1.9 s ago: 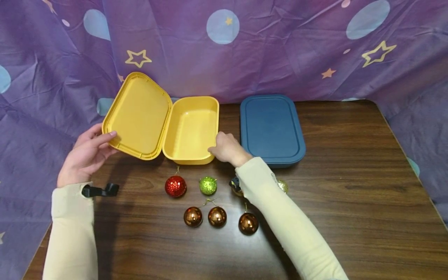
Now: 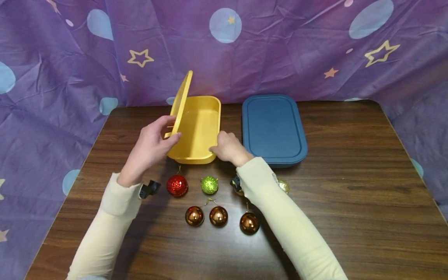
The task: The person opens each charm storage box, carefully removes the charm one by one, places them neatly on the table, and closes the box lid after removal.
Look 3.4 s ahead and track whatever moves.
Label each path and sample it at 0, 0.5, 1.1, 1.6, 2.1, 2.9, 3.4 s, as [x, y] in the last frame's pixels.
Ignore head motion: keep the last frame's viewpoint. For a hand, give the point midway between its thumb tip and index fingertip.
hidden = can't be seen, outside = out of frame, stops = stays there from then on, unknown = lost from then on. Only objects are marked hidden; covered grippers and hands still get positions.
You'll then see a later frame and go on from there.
yellow storage box lid: [180, 110] [188, 119] [192, 123] [193, 126] [193, 126] [193, 126] hidden
left hand: [187, 127] [207, 137] [214, 148] [216, 149] stops

